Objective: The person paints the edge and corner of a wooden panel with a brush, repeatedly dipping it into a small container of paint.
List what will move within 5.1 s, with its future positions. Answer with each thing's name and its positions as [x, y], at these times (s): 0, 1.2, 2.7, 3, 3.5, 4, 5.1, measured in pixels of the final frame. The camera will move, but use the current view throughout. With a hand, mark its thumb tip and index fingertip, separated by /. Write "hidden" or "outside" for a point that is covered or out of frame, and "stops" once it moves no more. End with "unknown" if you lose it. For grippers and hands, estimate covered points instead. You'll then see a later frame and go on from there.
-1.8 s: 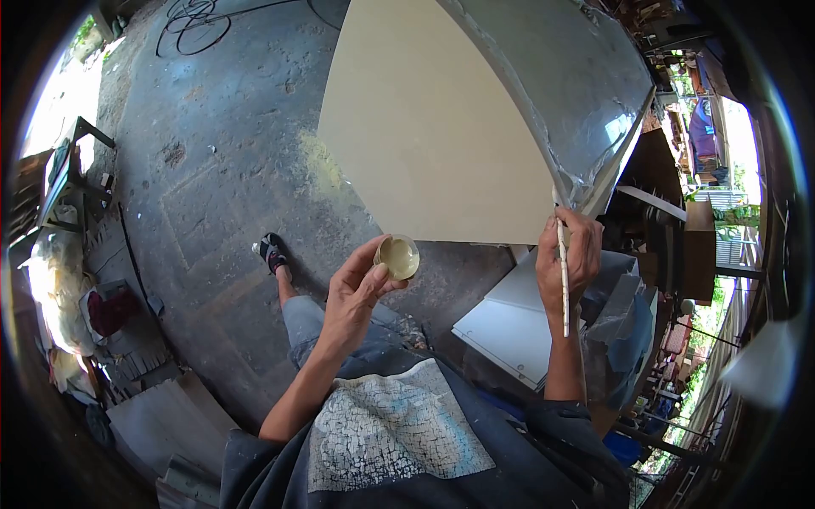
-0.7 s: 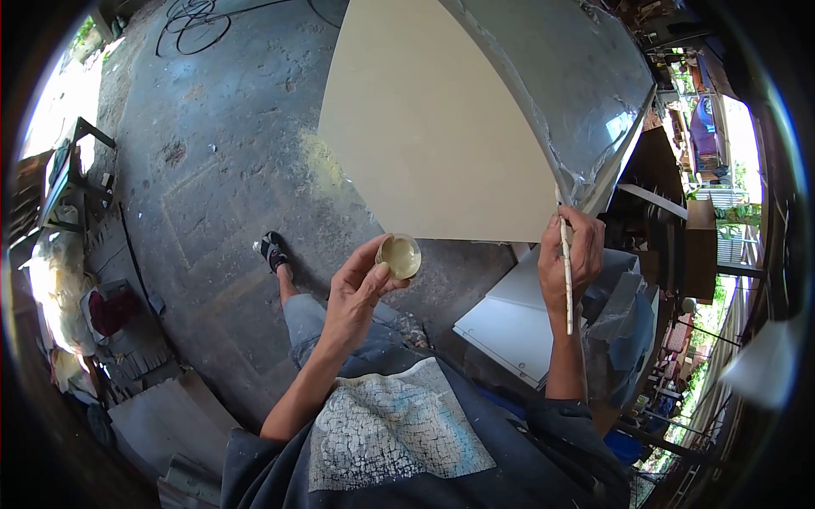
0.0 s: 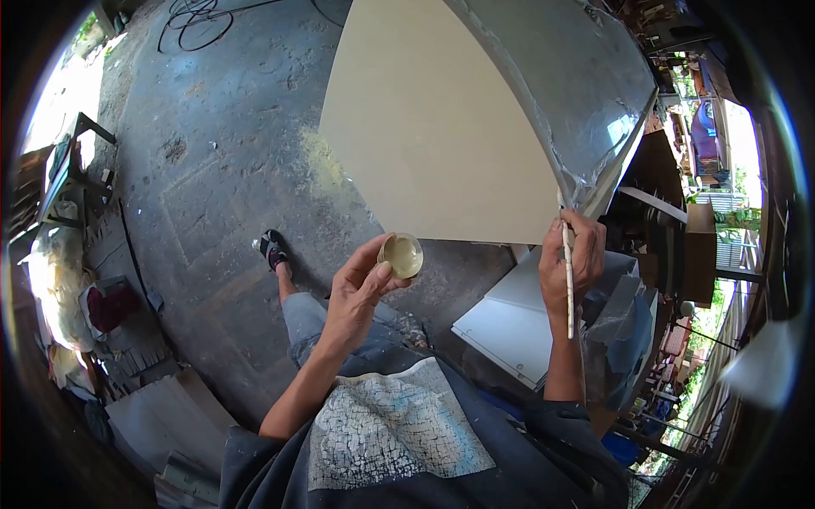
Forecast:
small clear cup of cream paint: [401, 256] [406, 256] hidden [403, 257] [407, 258] [437, 268] [425, 267]
thin paintbrush: [568, 267] [572, 257] [574, 261] [571, 260] [577, 278] [519, 292] [530, 291]
right hand: [561, 222]/[568, 215] [557, 216]/[565, 208] [560, 219]/[567, 213] [558, 218]/[565, 212] [555, 233]/[563, 227] [468, 281]/[476, 272] [492, 294]/[496, 281]

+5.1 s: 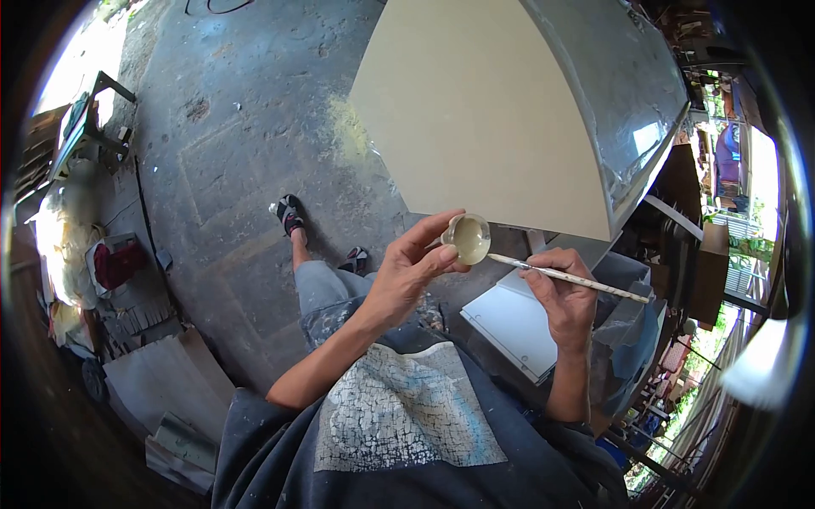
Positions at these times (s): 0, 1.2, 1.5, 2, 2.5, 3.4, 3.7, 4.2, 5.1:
thin paintbrush: [568, 277] [605, 259] [613, 255] stops

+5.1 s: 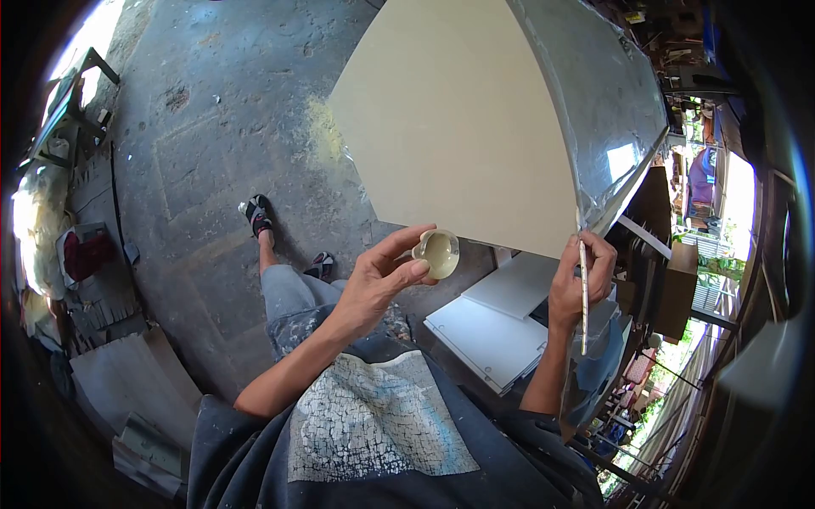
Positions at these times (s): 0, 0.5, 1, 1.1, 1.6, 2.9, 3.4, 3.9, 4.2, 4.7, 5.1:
small clear cup of cream paint: [437, 255] [436, 252] [437, 254] [438, 254] [456, 263] [457, 267] [460, 268] [481, 282] [485, 289] stops
thin paintbrush: [585, 282] [597, 284] [581, 266] [580, 271] [556, 337] [550, 314] [554, 324] [557, 336] [577, 325] [584, 312] [584, 308]
left hand: [423, 265]/[432, 229] [422, 261]/[430, 228] [421, 262]/[430, 227] [422, 264]/[431, 228] [440, 271]/[446, 235] [438, 271]/[444, 230] [442, 272]/[446, 233] [470, 285]/[474, 250] [484, 291]/[480, 258] [481, 297]/[481, 263] [484, 299]/[478, 262]
right hand: [576, 239]/[586, 237] [592, 238]/[599, 227] [581, 228]/[585, 209] [582, 237]/[586, 219] [549, 299]/[559, 279] [509, 296]/[517, 288] [519, 311]/[523, 303] [540, 331]/[541, 319] [574, 316]/[572, 305] [583, 301]/[583, 292] [583, 298]/[583, 289]

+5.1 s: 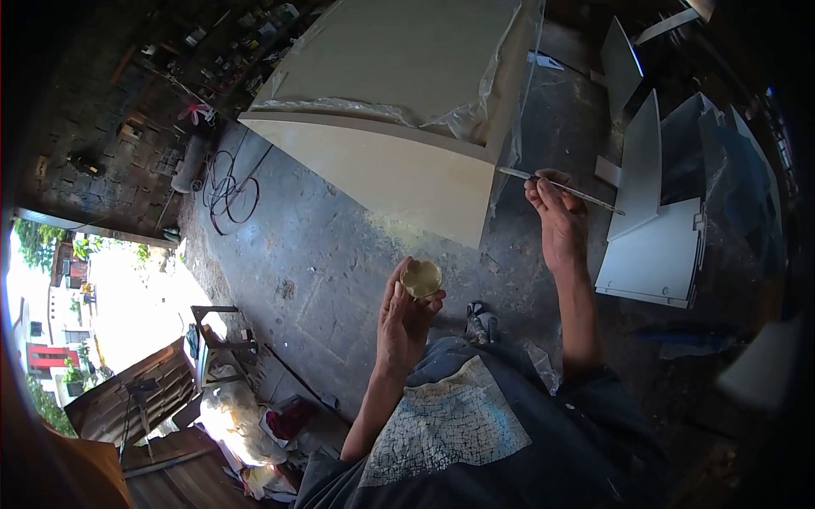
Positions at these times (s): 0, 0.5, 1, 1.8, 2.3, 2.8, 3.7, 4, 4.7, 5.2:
small clear cup of cream paint: [422, 277] [422, 278] [423, 278] [423, 277] [423, 278] [424, 280] [424, 276] [424, 276] [452, 275] [445, 277]
thin paintbrush: [560, 187] [559, 184] [559, 185] [558, 184] [556, 185] [556, 187] [556, 213] [575, 219] [615, 281] [600, 281]
left hand: [398, 286]/[410, 258] [398, 286]/[410, 258] [401, 288]/[411, 259] [399, 287]/[408, 258] [401, 289]/[412, 260] [401, 291]/[412, 262] [400, 281]/[411, 255] [401, 284]/[413, 256] [430, 273]/[453, 260] [423, 275]/[447, 263]
right hand: [543, 183]/[538, 176] [541, 180]/[536, 173] [542, 182]/[537, 175] [541, 181]/[537, 173] [540, 182]/[536, 174] [540, 183]/[536, 174] [542, 210]/[539, 202] [556, 216]/[552, 208] [597, 269]/[597, 263] [585, 269]/[583, 262]

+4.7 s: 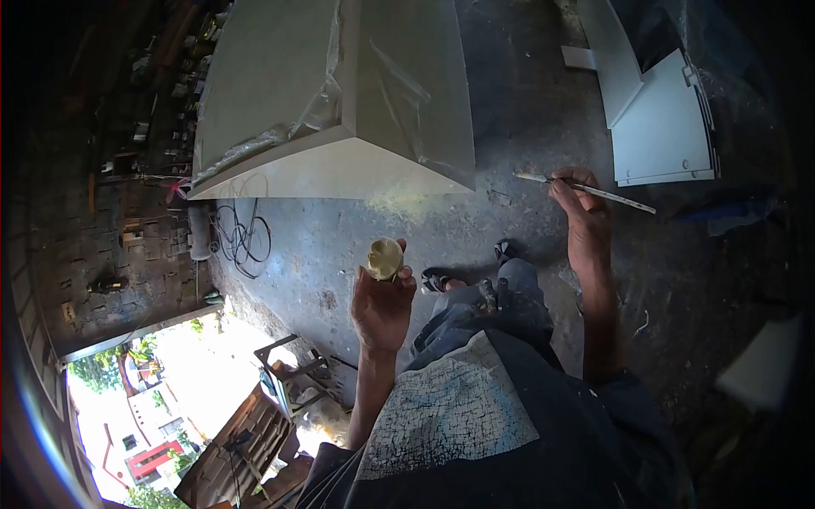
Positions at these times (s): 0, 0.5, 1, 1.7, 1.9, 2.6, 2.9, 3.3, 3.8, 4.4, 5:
small clear cup of cream paint: [385, 258] [382, 262] [384, 262] [384, 264] [381, 264] [354, 266] [338, 268] [316, 263] [314, 258] [320, 268] [321, 275]
thin paintbrush: [586, 188] [567, 195] [567, 192] [546, 183] [521, 184] [370, 256] [342, 263] [332, 222] [333, 236] [318, 264] [314, 272]
left hand: [358, 268]/[382, 243] [355, 270]/[380, 247] [358, 269]/[382, 246] [355, 274]/[382, 249] [353, 276]/[381, 249] [334, 283]/[349, 249] [322, 285]/[335, 252] [302, 281]/[315, 249] [300, 274]/[312, 245] [309, 285]/[318, 253] [312, 290]/[319, 260]
right hand: [555, 183]/[555, 175] [540, 189]/[537, 180] [542, 185]/[537, 180] [512, 182]/[514, 174] [482, 189]/[485, 180] [353, 267]/[347, 261] [333, 270]/[325, 264] [327, 237]/[327, 228] [333, 252]/[325, 246] [316, 270]/[305, 266] [313, 281]/[306, 276]

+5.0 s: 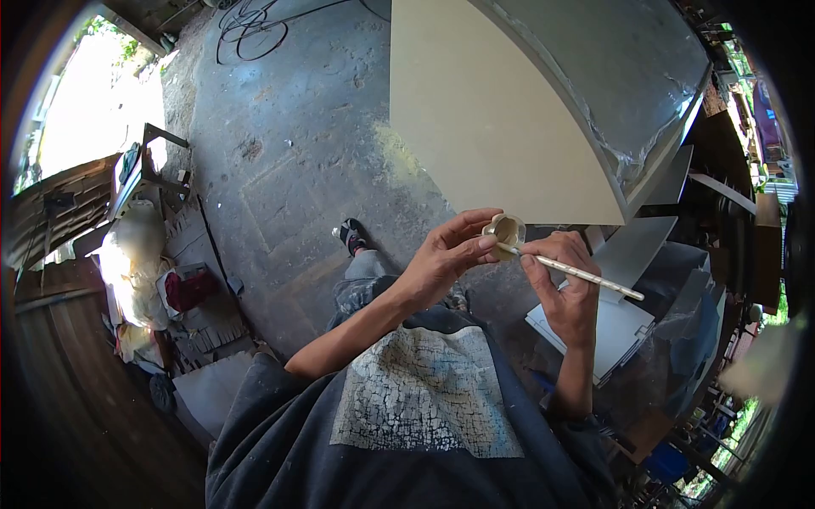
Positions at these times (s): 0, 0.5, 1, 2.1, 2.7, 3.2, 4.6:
small clear cup of cream paint: [504, 235] [501, 233] [497, 231] [496, 223] [492, 212] [432, 159] [333, 111]
thin paintbrush: [570, 270] [570, 263] [579, 264] [587, 256] [580, 252] [558, 201] outside
left hand: [488, 238]/[500, 214] [483, 236]/[495, 211] [480, 232]/[493, 210] [475, 219]/[491, 201] [467, 209]/[485, 194] [404, 160]/[422, 141] [322, 122]/[332, 102]
right hand: [531, 253]/[534, 244] [527, 250]/[531, 242] [537, 252]/[537, 244] [560, 250]/[554, 239] [558, 245]/[556, 232] [537, 198]/[535, 187] outside

